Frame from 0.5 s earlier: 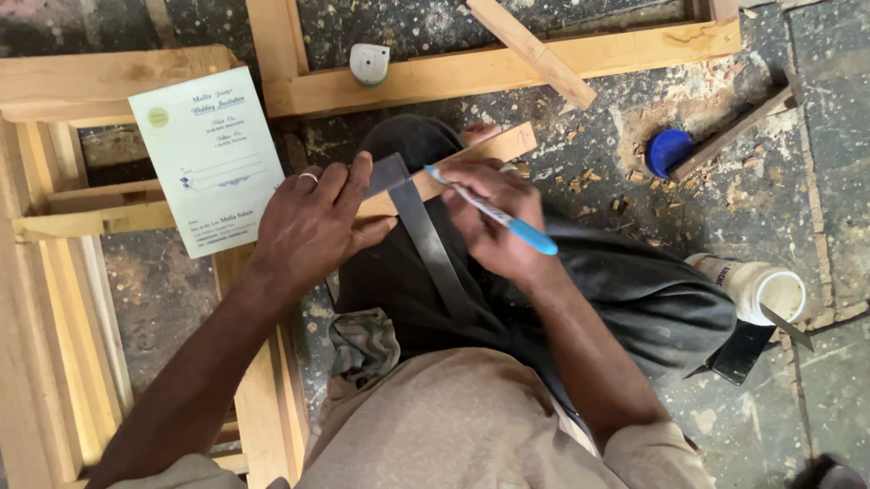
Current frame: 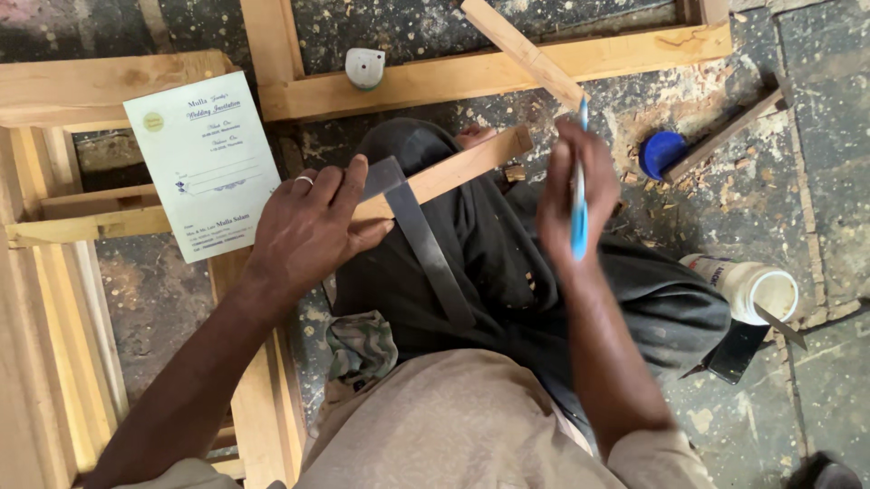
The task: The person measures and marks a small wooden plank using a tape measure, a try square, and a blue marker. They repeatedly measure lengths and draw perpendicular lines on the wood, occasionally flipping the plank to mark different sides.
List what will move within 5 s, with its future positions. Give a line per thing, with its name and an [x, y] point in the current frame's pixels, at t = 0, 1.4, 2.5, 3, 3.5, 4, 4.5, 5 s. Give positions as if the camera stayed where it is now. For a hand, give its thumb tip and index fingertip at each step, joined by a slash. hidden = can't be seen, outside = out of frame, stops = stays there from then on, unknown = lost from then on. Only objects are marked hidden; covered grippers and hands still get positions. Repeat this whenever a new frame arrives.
small wooden plank: [438, 178] [435, 180] [431, 181] [431, 179] [434, 169] [568, 106] [607, 126] [626, 116]
metal try square: [416, 231] [431, 228] [431, 225] [427, 212] [869, 208] outside [818, 454] [818, 454]
blue marker pen: [580, 183] [507, 210] [492, 200] [465, 275] [745, 324] outside outside [697, 183]
left hand: [387, 232]/[360, 161] [400, 224]/[375, 152] [397, 223]/[375, 152] [398, 222]/[374, 149] [395, 211]/[374, 170] [532, 128]/[530, 86] [566, 143]/[580, 100] [579, 113]/[600, 87]
right hand: [562, 147]/[561, 132] [464, 196]/[460, 179] [457, 189]/[450, 169] [443, 270]/[449, 243] [760, 292]/[770, 292] outside outside [671, 174]/[709, 140]

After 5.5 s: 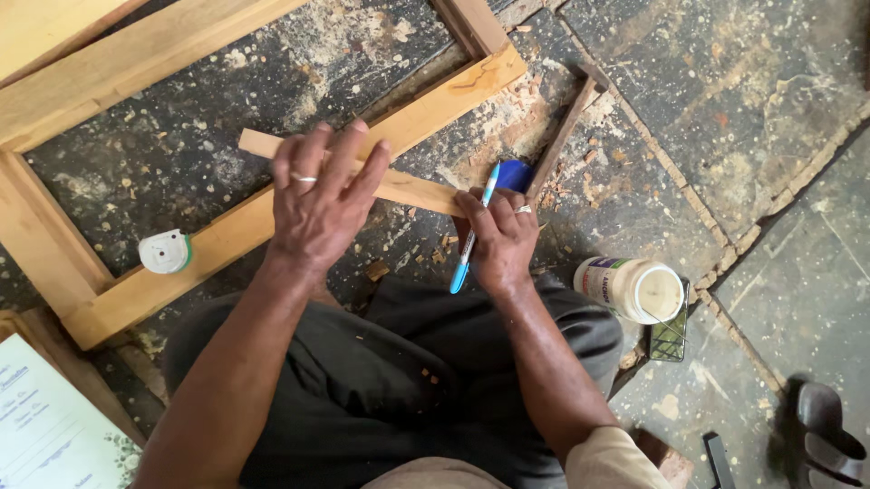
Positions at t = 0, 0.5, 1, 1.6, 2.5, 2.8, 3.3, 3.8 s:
small wooden plank: [415, 192] [395, 175] [399, 197] [409, 185] [455, 192] stops
blue marker pen: [474, 228] [473, 241] [462, 244] [522, 213] [532, 232] stops
left hand: [371, 164]/[373, 140] [373, 166]/[380, 141] [376, 177]/[379, 170] [392, 219]/[408, 209] [444, 233]/[452, 212] stops
right hand: [457, 212]/[462, 191] [424, 227]/[420, 208] [427, 246]/[412, 234] [496, 190]/[503, 163] [488, 214]/[485, 203] stops

